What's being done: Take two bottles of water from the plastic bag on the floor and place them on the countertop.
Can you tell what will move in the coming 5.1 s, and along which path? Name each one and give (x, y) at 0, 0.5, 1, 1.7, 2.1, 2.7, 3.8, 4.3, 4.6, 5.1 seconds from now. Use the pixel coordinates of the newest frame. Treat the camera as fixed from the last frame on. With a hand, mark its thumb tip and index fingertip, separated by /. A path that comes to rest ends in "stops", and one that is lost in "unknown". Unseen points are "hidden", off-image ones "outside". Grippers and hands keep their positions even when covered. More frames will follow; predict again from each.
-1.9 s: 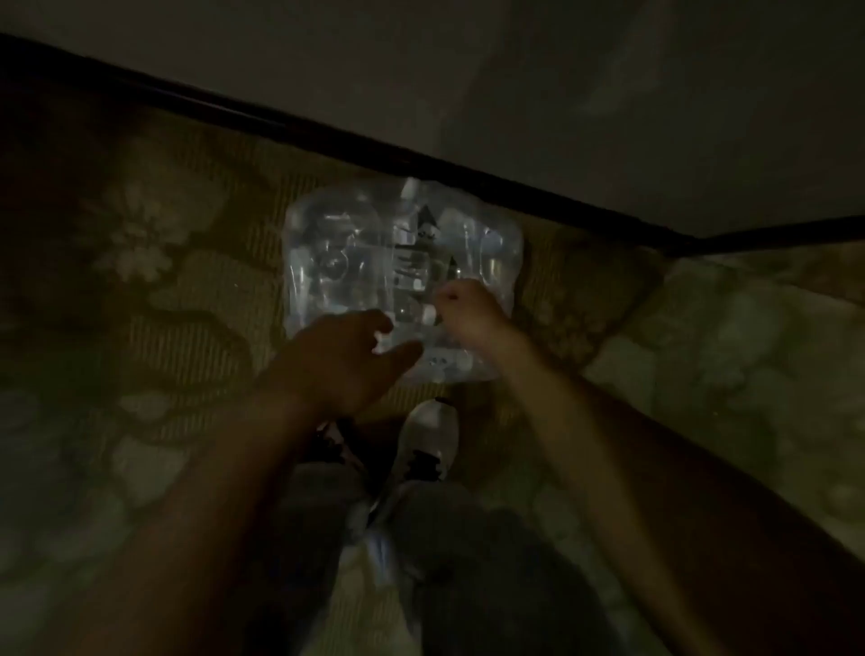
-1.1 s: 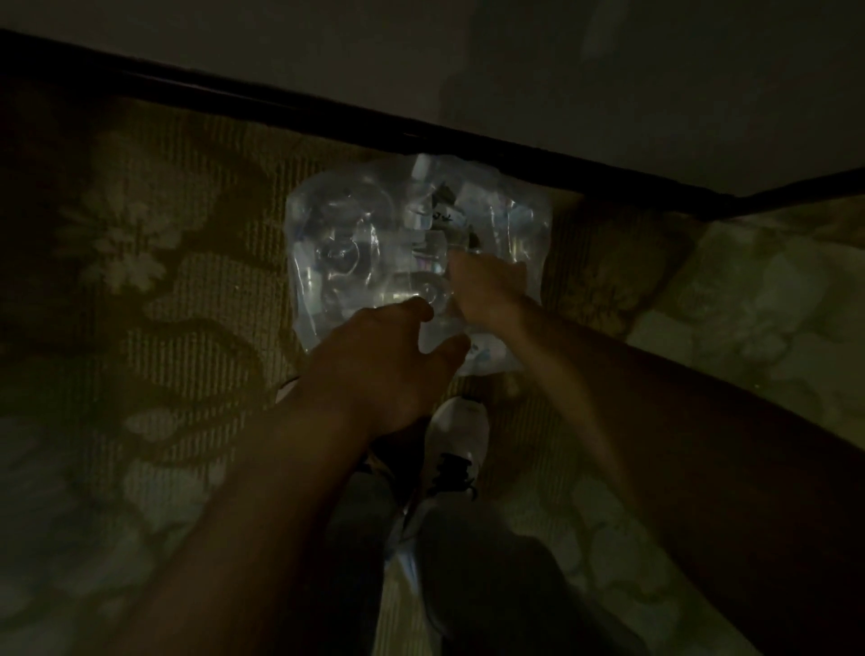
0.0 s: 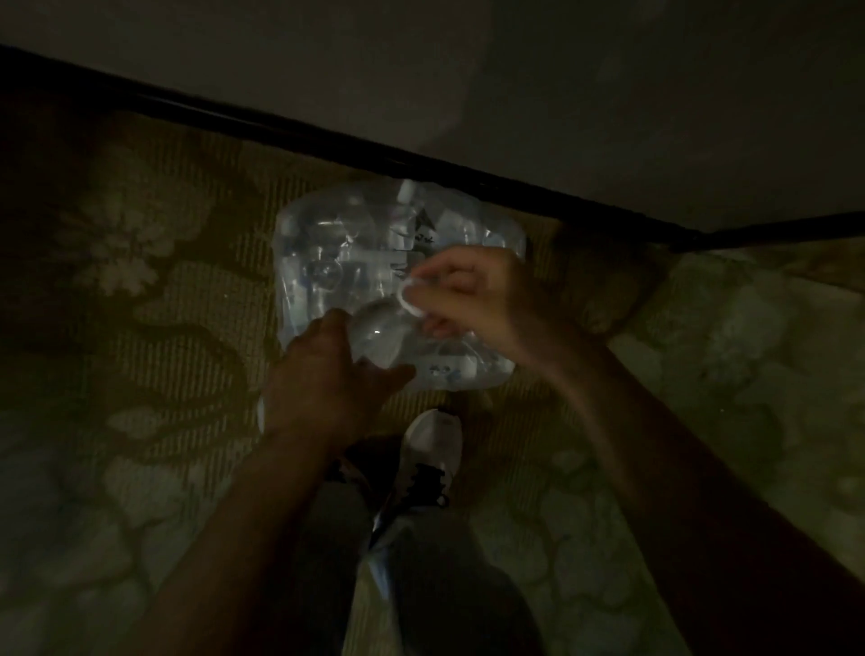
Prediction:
clear water bottle with white cap: (380, 334) (348, 373) (351, 360) outside hidden hidden hidden hidden hidden hidden
clear water bottle with bluish-white cap: hidden hidden (413, 285) (500, 646) hidden hidden hidden hidden hidden hidden
left hand: (420, 364)/(365, 319) (395, 333)/(370, 349) (402, 309)/(366, 340) unknown
right hand: (408, 291)/(407, 284) (401, 281)/(393, 257) (406, 321)/(425, 261) (449, 617)/(457, 565) unknown

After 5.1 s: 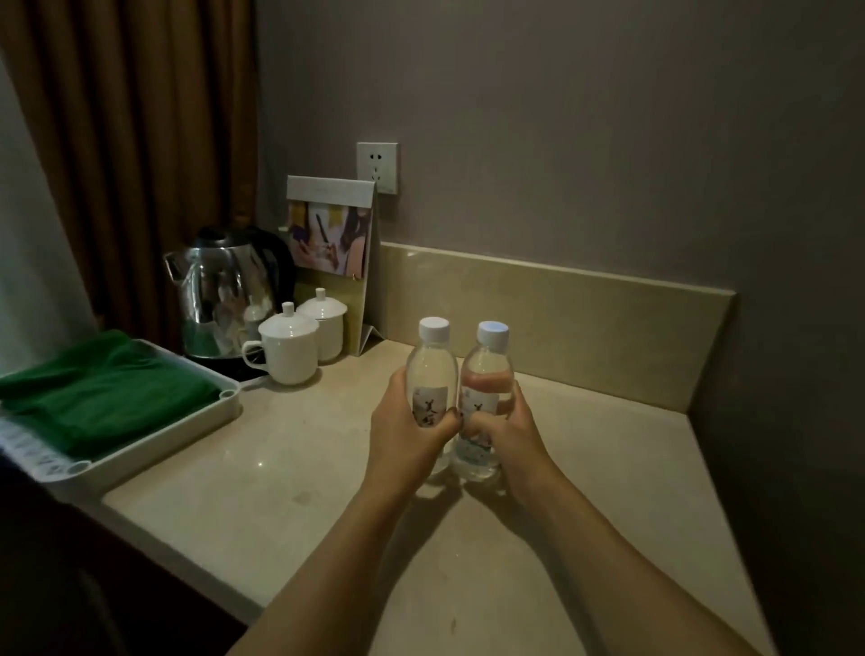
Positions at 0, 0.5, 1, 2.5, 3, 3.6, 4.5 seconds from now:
clear water bottle with white cap: (430, 400) (391, 339) (392, 317) (401, 308) stops
clear water bottle with bluish-white cap: (484, 402) (431, 345) (421, 321) (430, 312) stops
left hand: (467, 407)/(428, 363) (415, 353)/(394, 321) (412, 332)/(396, 304) (408, 342)/(388, 324) stops
right hand: (462, 427)/(469, 379) (417, 365)/(426, 335) (407, 340)/(425, 320) (413, 345)/(441, 344) stops

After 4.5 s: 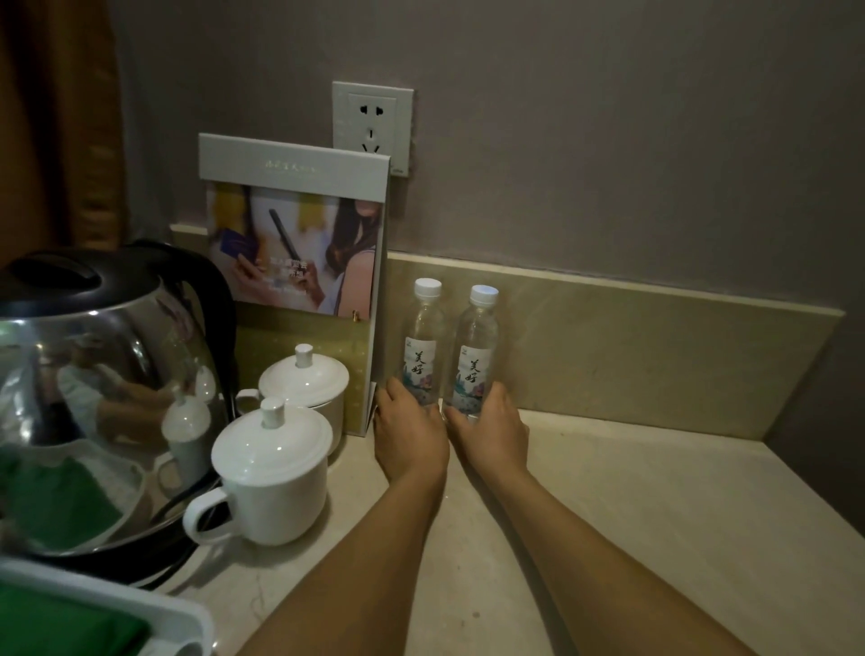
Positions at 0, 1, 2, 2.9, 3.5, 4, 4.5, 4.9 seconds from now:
left hand: (432, 401)/(397, 379) (497, 390)/(480, 381) outside outside outside outside outside outside
right hand: (445, 404)/(479, 393) (551, 379)/(573, 365) unknown

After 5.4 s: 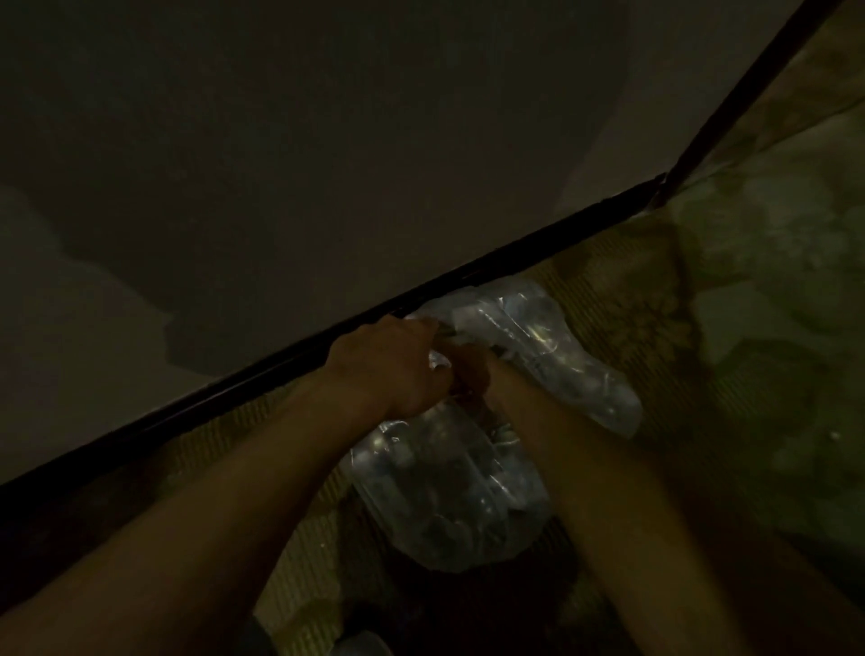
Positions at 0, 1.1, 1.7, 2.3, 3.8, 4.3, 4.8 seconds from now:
clear water bottle with white cap: hidden (405, 380) (382, 424) (399, 385) hidden hidden hidden
left hand: (452, 361)/(438, 325) (458, 355)/(419, 363) (438, 399)/(387, 351) (464, 357)/(419, 368) unknown
right hand: (431, 356)/(430, 363) (470, 375)/(461, 401) (469, 347)/(469, 320) (457, 387)/(461, 356) unknown

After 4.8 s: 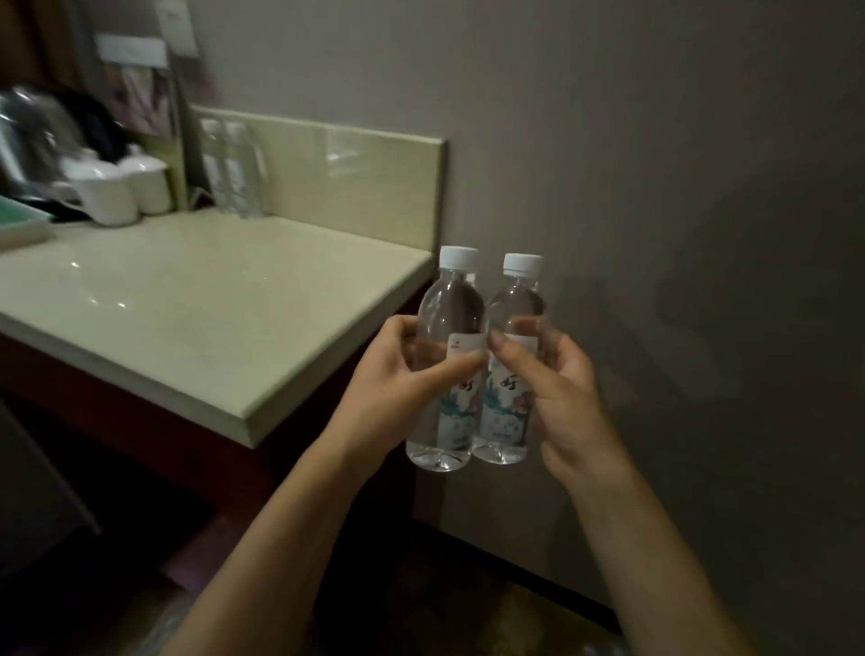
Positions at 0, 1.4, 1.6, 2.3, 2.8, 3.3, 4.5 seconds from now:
clear water bottle with white cap: (447, 361) (195, 161) (193, 156) (212, 160) (218, 154) stops
clear water bottle with white cap: (511, 361) (212, 159) (197, 148) (222, 156) (236, 154) stops
left hand: (486, 362)/(446, 332) (249, 209)/(233, 158) (253, 207)/(242, 170) (261, 216)/(249, 202) (261, 210)/(252, 207) (262, 205)/(252, 203) (264, 205)/(250, 197)
right hand: (494, 344)/(507, 325) (249, 197)/(267, 177) (252, 195)/(270, 174) (262, 219)/(286, 213) (273, 213)/(298, 211) stops

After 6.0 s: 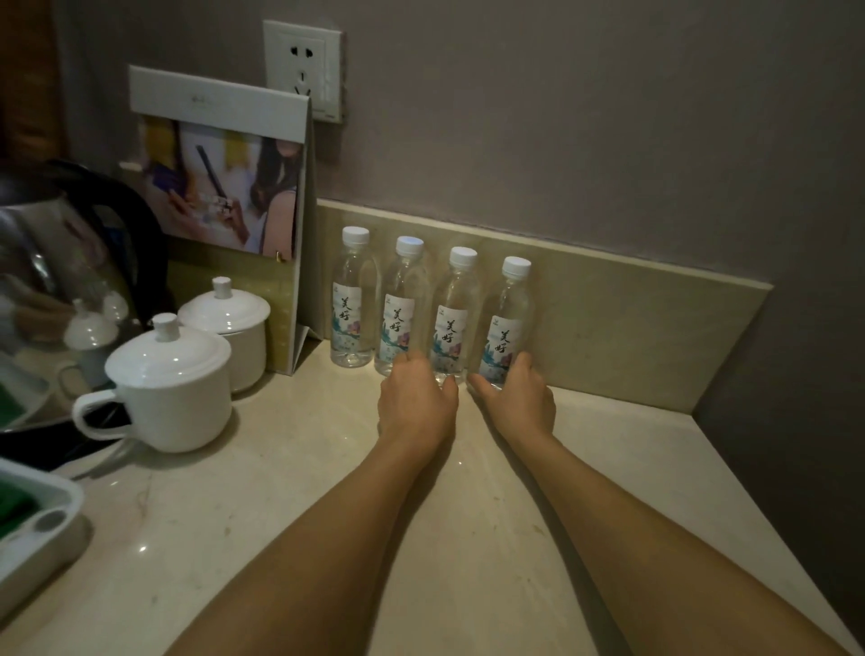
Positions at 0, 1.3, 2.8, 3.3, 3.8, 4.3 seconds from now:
clear water bottle with white cap: (456, 318) (595, 384) hidden hidden hidden hidden
clear water bottle with white cap: (507, 326) (647, 391) hidden hidden hidden hidden
left hand: (450, 371)/(423, 358) outside outside outside outside outside
right hand: (473, 374)/(510, 366) outside outside outside outside outside

